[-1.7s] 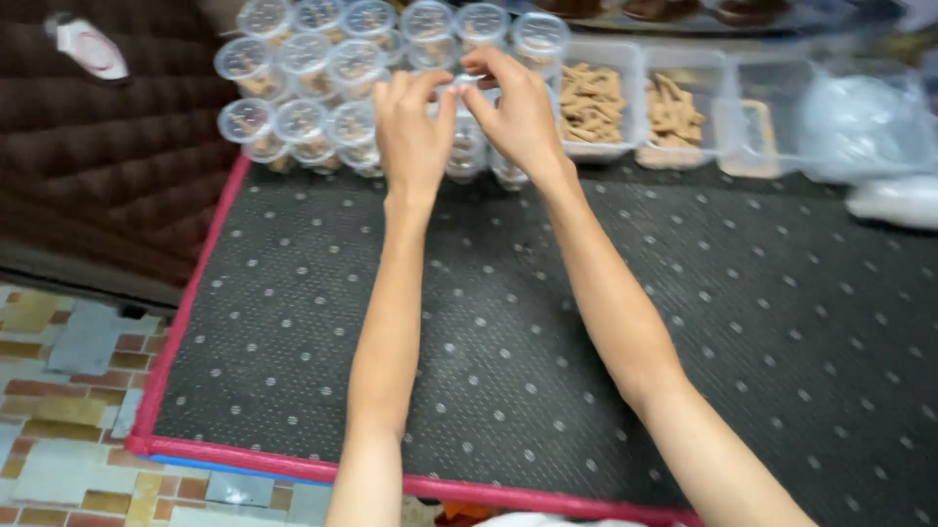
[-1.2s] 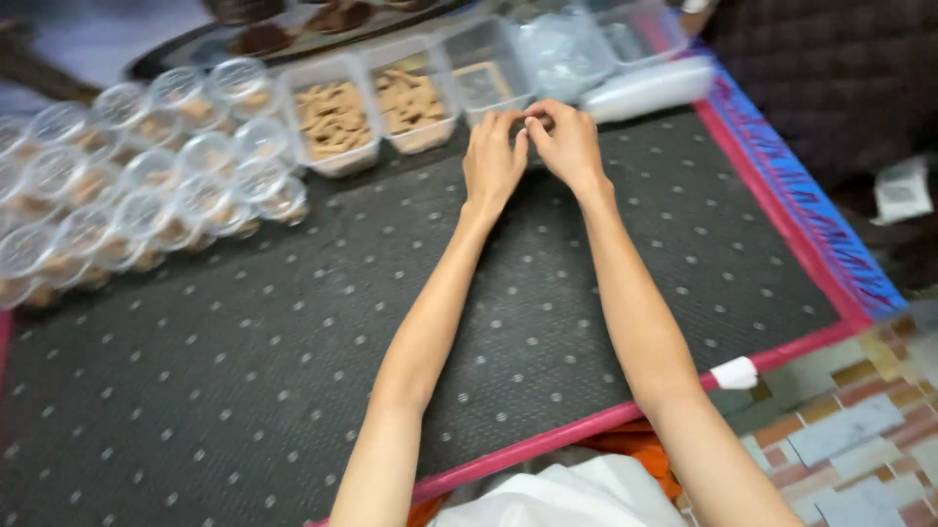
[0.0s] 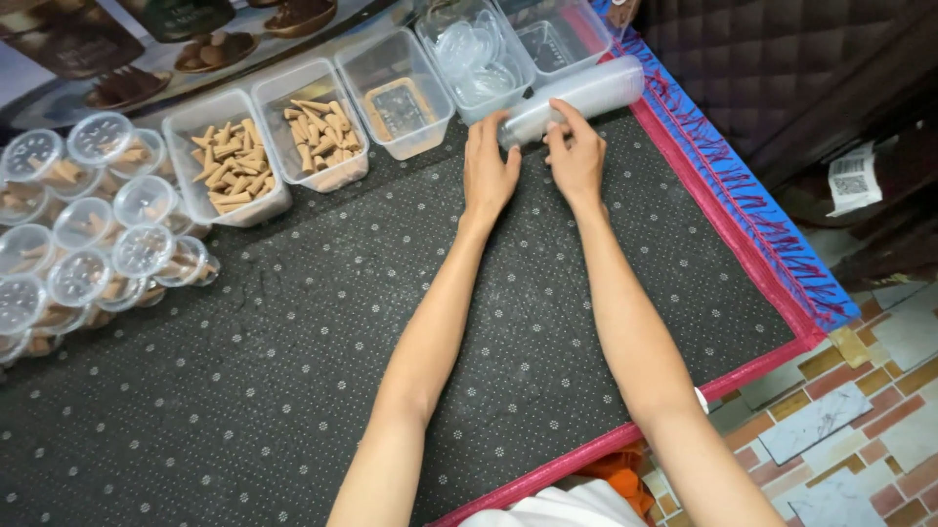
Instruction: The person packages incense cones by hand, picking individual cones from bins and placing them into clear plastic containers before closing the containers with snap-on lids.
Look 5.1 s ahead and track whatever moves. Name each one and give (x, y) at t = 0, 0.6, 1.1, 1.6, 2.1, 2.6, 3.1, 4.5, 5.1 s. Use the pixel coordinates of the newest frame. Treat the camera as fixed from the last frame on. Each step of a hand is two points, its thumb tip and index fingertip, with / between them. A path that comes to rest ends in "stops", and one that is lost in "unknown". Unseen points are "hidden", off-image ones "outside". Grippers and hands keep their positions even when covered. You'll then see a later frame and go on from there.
small clear plastic cup: (511, 132) (365, 206) (327, 210) (326, 209) (325, 209) stops
left hand: (517, 149)/(504, 110) (374, 233)/(345, 203) (338, 232)/(301, 193) (340, 233)/(299, 195) (337, 233)/(297, 194) (338, 234)/(294, 191) stops
right hand: (554, 126)/(551, 101) (510, 117)/(498, 106) (306, 154)/(317, 152) (298, 152)/(332, 162) (302, 148)/(338, 161) (314, 152)/(337, 158) (279, 142)/(318, 169) (312, 204)/(305, 195) (309, 212)/(306, 210)

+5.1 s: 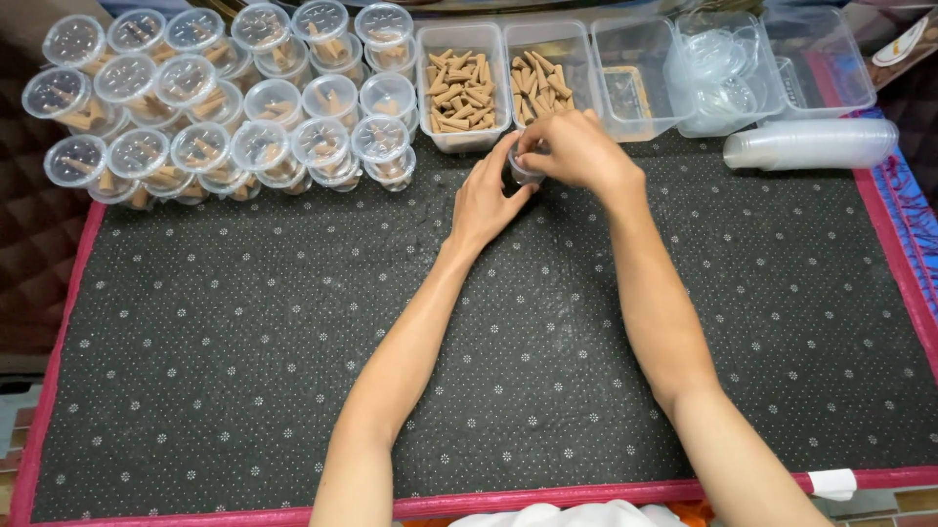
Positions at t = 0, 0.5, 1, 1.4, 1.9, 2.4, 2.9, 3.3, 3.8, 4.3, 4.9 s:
tan incense cone: hidden hidden hidden hidden (521, 123) (521, 154) stops
right hand: (522, 162)/(519, 159) (519, 107)/(538, 142) (513, 104)/(526, 124) (516, 107)/(530, 135) (545, 123)/(523, 120) (529, 155)/(525, 149) (527, 160)/(525, 156) (538, 114)/(540, 120) (517, 111)/(532, 140) (527, 127)/(533, 125) (529, 167)/(530, 163)

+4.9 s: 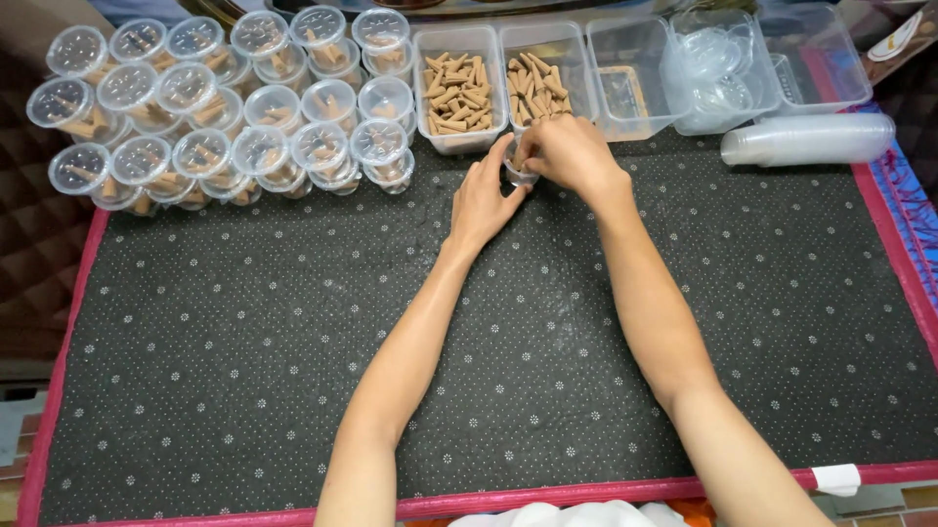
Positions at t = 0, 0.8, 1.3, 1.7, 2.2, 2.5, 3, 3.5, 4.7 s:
small clear plastic cup: (520, 167) (528, 161) (526, 162) (526, 163) (526, 161) (525, 157) (551, 158) (700, 155) (691, 157)
tan incense cone: hidden hidden hidden hidden (559, 98) (543, 140) (560, 160) (708, 164) (708, 164)
left hand: (529, 190)/(510, 133) (529, 186)/(511, 137) (527, 186)/(509, 138) (526, 187)/(508, 139) (526, 187)/(510, 138) (528, 186)/(512, 133) (558, 183)/(540, 132) (701, 179)/(697, 125) (686, 185)/(687, 126)
right hand: (527, 167)/(528, 163) (552, 97)/(554, 101) (521, 88)/(540, 114) (521, 94)/(545, 112) (560, 107)/(549, 92) (538, 149)/(542, 139) (562, 156)/(565, 152) (723, 122)/(712, 131) (771, 60)/(760, 45)

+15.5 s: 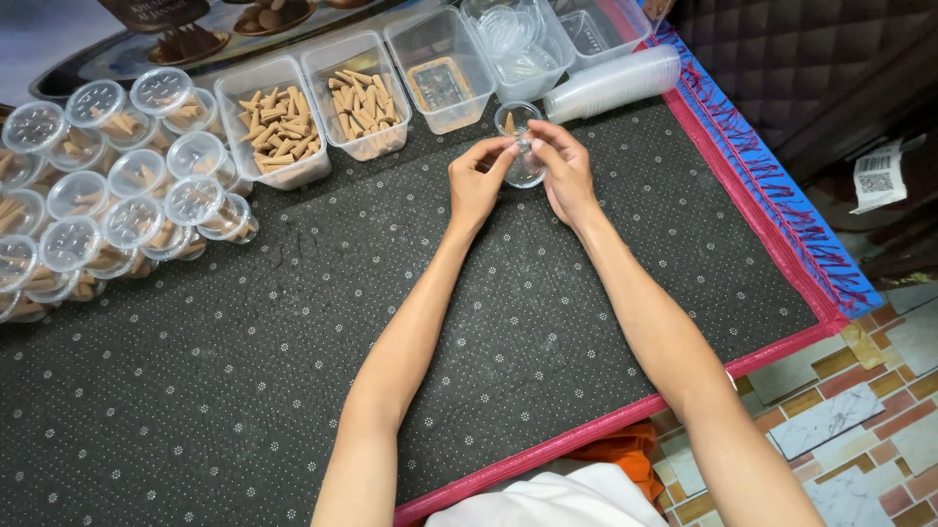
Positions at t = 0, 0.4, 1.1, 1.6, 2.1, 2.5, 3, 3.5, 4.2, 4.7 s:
small clear plastic cup: (517, 122) (517, 122) (517, 122) (517, 122) (516, 127) (518, 147) (511, 147) (510, 149) (501, 151) (507, 143)
clear round snap-on lid: (525, 164) (525, 163) (525, 162) (526, 161) (563, 131) (534, 135) (524, 136) (522, 133) (507, 134) (511, 129)
left hand: (519, 148)/(516, 136) (526, 152)/(521, 132) (523, 150)/(518, 132) (523, 147)/(521, 130) (520, 151)/(507, 147) (534, 167)/(520, 121) (526, 153)/(510, 114) (519, 144)/(504, 109) stops
right hand: (530, 140)/(529, 121) (530, 142)/(532, 132) (532, 139)/(535, 132) (529, 142)/(531, 131) (587, 115)/(591, 110) (535, 143)/(526, 115) (524, 150)/(514, 124) (527, 146)/(532, 132) (524, 152)/(519, 135) (526, 147)/(529, 134)

